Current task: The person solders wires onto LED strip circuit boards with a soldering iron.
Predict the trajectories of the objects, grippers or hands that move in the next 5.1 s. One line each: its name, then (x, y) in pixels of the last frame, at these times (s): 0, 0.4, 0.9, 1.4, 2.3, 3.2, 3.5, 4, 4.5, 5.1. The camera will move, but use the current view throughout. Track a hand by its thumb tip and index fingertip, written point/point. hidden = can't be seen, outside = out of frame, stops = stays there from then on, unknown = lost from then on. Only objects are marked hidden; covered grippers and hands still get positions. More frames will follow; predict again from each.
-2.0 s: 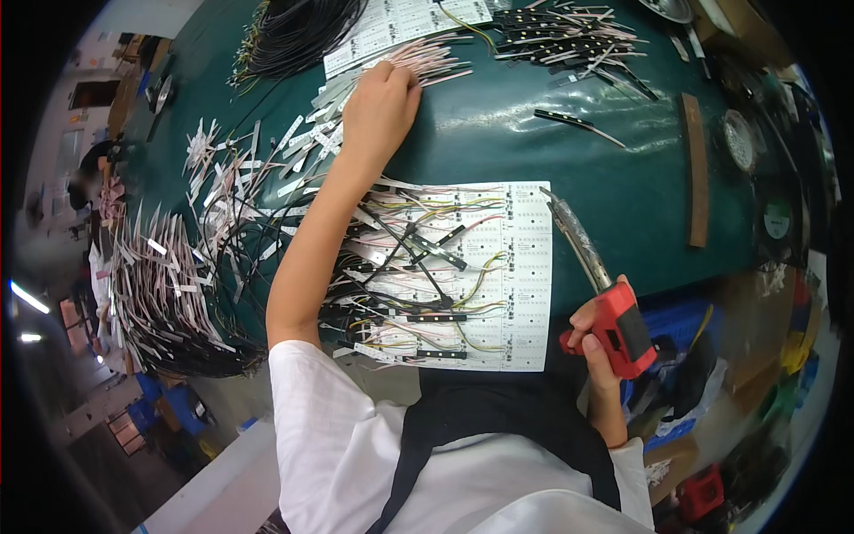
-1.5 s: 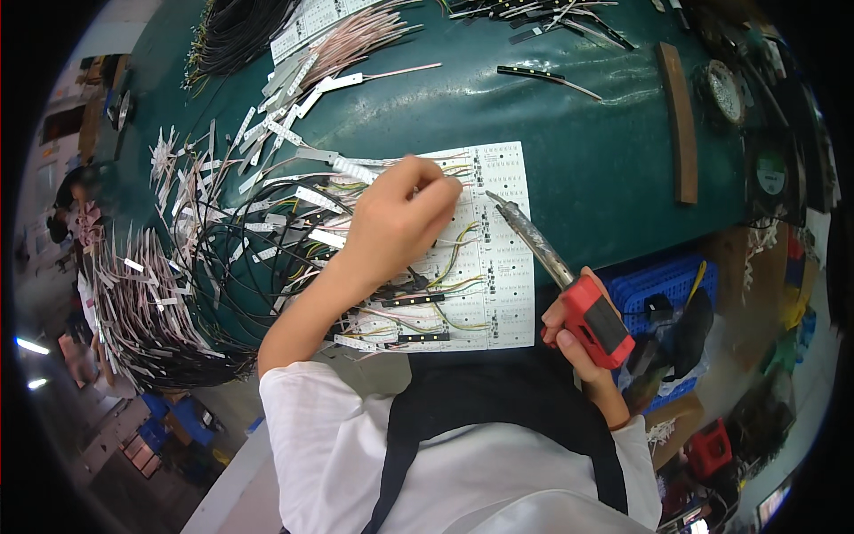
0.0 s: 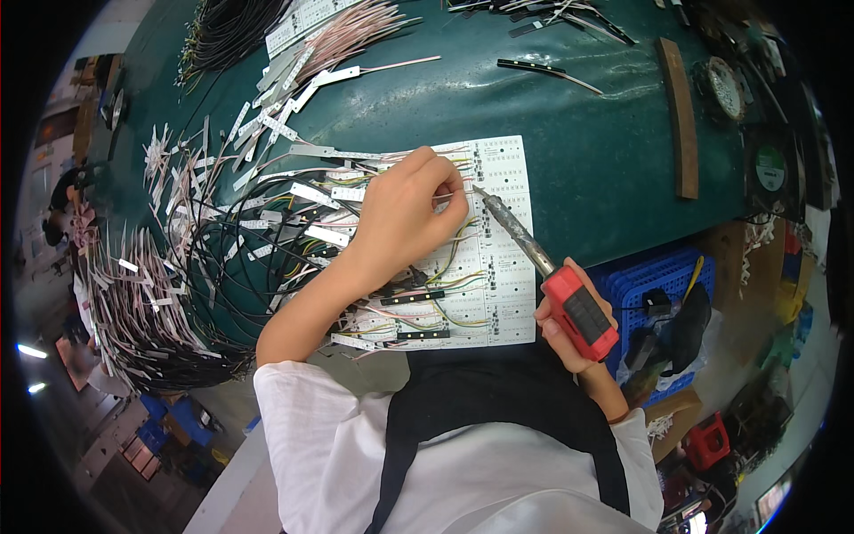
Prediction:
red soldering gun: (571, 302) (576, 306) (602, 319) (596, 333) (568, 316) (564, 316) (565, 320) (601, 309) (605, 310) (610, 338)
small white LED strip with leads: (339, 75) (339, 75) (339, 75) (307, 101) (362, 182) (360, 178) stops
left hand: (455, 192)/(450, 188) (458, 192)/(447, 189) (418, 78)/(418, 66) (414, 63)/(413, 57) (460, 213)/(460, 207) (455, 208)/(460, 203) (456, 206)/(459, 202) (461, 209)/(460, 199) (347, 21)/(342, 21) (440, 192)/(442, 182)
right hand: (547, 319)/(560, 261) (549, 322)/(563, 264) (569, 329)/(593, 273) (563, 342)/(590, 289) (542, 333)/(558, 277) (540, 331)/(557, 276) (541, 332)/(557, 277) (566, 324)/(587, 268) (573, 326)/(602, 266) (575, 347)/(604, 290)

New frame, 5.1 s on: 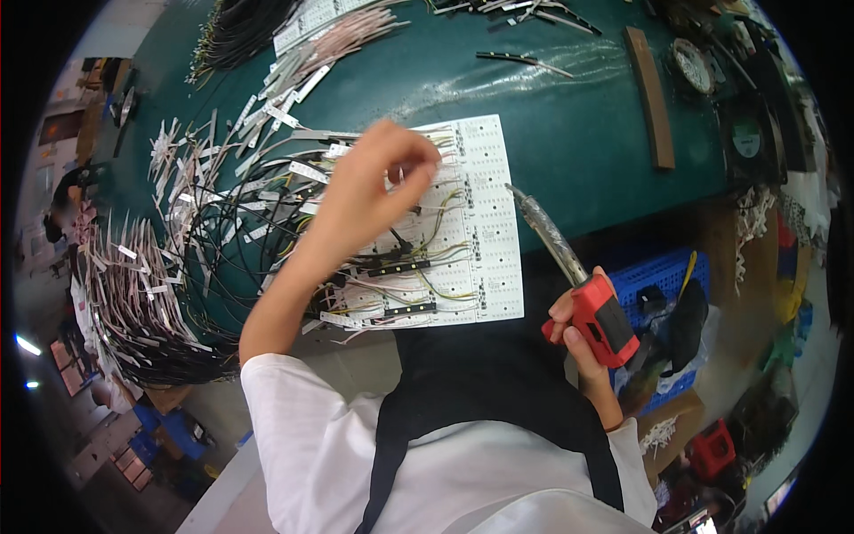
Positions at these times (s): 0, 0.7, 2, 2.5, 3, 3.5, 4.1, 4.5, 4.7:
red soldering gun: (599, 312) (565, 325) (558, 323) (592, 317) (596, 323) (598, 331) (559, 332) (557, 335) (566, 338)
left hand: (421, 168)/(423, 159) (438, 233)/(445, 227) (443, 223)/(439, 220) (446, 223)/(438, 222) (377, 29)/(374, 25) (367, 60)/(370, 49) (447, 233)/(440, 229) stops
right hand: (565, 324)/(588, 265) (540, 341)/(552, 285) (535, 338)/(546, 282) (560, 329)/(578, 276) (562, 331)/(589, 279) (563, 338)/(591, 285) (536, 348)/(548, 294) (535, 348)/(548, 297) (540, 350)/(554, 296)

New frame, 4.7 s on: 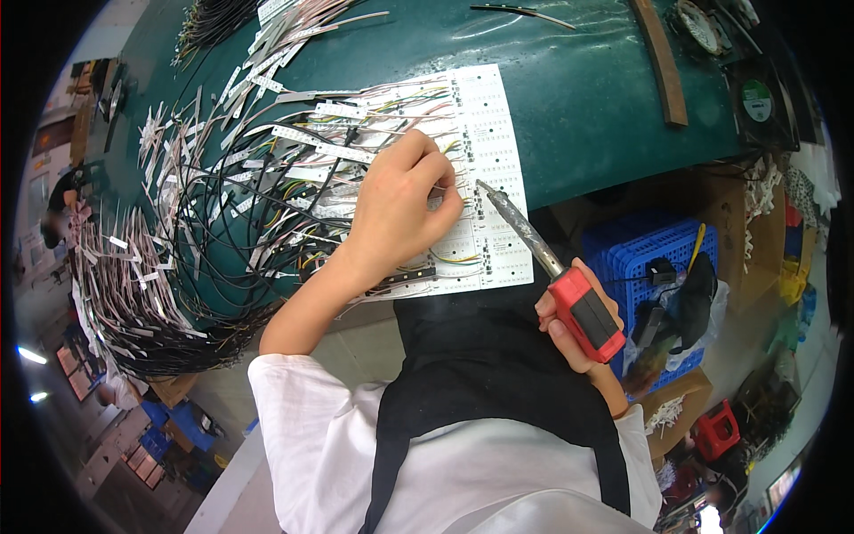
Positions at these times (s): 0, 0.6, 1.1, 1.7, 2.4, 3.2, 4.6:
red soldering gun: (580, 306) (570, 306) (611, 287) (625, 281) (595, 301) (589, 307) (622, 284)
white circuit board panel with wires: (436, 182) (436, 182) (433, 184) (425, 160) stops
right hand: (553, 319)/(567, 259) (547, 320)/(559, 263) (576, 312)/(597, 229) (594, 303)/(620, 218) (566, 321)/(577, 256) (561, 322)/(570, 263) (587, 302)/(616, 233)

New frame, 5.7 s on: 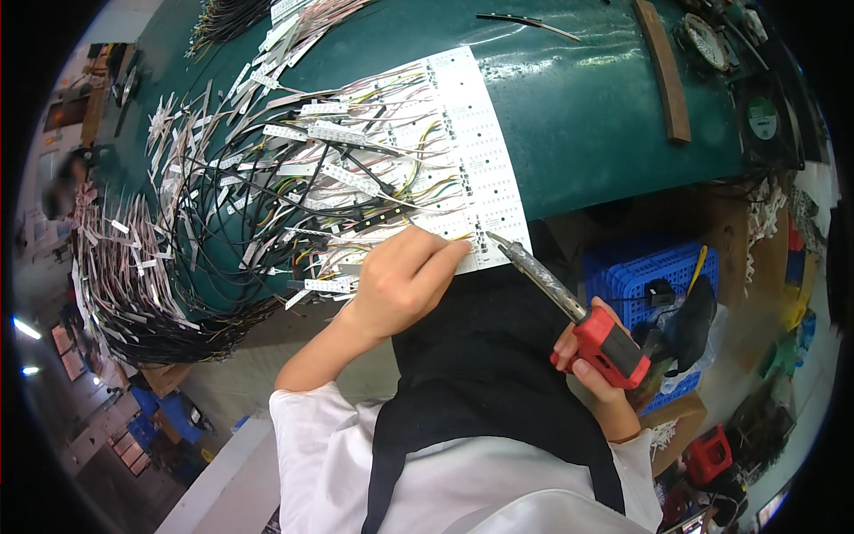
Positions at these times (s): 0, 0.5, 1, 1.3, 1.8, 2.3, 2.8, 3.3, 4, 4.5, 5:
red soldering gun: (603, 340) (580, 334) (578, 337) (576, 340) (579, 336) (576, 333) (653, 298) (644, 301) (619, 347) (592, 354) (587, 359)
left hand: (447, 255)/(462, 243) (444, 236)/(455, 227) (445, 237)/(455, 228) (448, 234)/(454, 228) (448, 232)/(452, 227) (449, 228)/(452, 225) (448, 233)/(449, 227) (359, 3)/outside (446, 279)/(464, 264) stops
right hand: (573, 360)/(589, 293) (555, 351)/(566, 291) (555, 354)/(564, 293) (554, 355)/(563, 296) (555, 350)/(565, 291) (554, 348)/(564, 288) (615, 305)/(646, 240) (608, 316)/(646, 247) (589, 369)/(608, 299) (568, 372)/(573, 313) (565, 373)/(572, 318)

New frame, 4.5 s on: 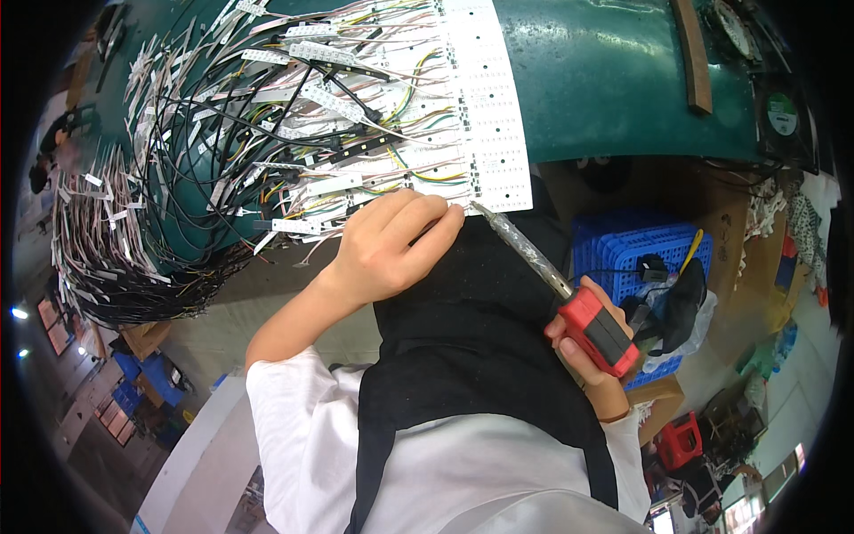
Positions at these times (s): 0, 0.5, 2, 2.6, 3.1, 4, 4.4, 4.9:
red soldering gun: (591, 323) (586, 327) (735, 186) (756, 99) (716, 96) (722, 107) (723, 107) (720, 99)
left hand: (436, 224)/(453, 210) (436, 221)/(455, 209) (442, 223)/(457, 216) (437, 221)/(450, 211) (442, 235)/(451, 222) (446, 243)/(453, 226) (449, 252)/(459, 232) (447, 258)/(452, 244)
right hand: (564, 340)/(574, 276) (561, 341)/(574, 281) (709, 190)/(752, 150) (741, 108)/(758, 66) (717, 120)/(688, 41) (718, 136)/(694, 55) (713, 135)/(696, 59) (710, 127)/(695, 55)

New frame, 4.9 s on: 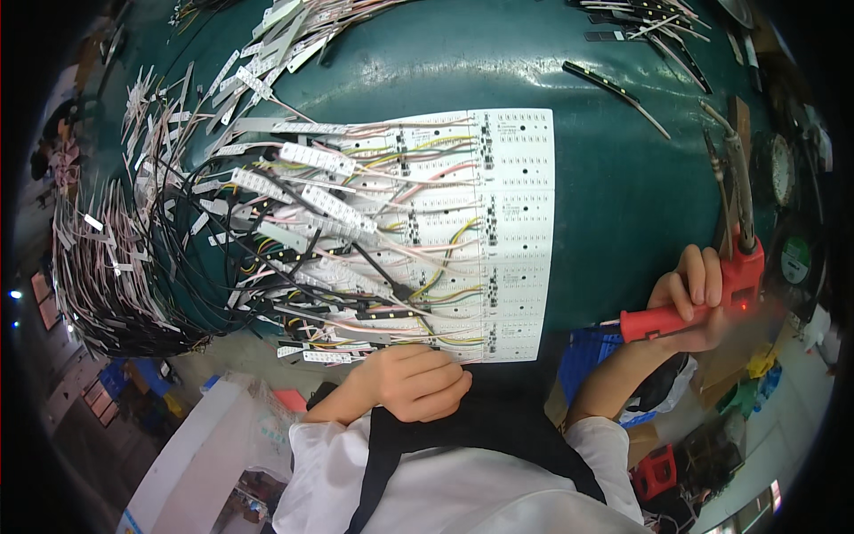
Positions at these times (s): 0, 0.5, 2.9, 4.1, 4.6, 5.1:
red soldering gun: (738, 282) (739, 262) (740, 235) (749, 255) (743, 261) (735, 261)
small white LED strip with leads: hidden hidden (239, 300) (207, 247) hidden hidden
small white LED strip with leads: hidden hidden (202, 250) (203, 231) hidden hidden
small white LED strip with leads: hidden hidden (201, 172) (201, 172) (201, 172) (172, 186)
left hand: (457, 381)/(463, 376) (461, 367)/(487, 365) unknown
right hand: (716, 315)/(734, 217) (722, 297)/(735, 204) (729, 251)/(736, 195) (738, 271)/(742, 233) (727, 282)/(735, 238) (720, 283)/(723, 240)

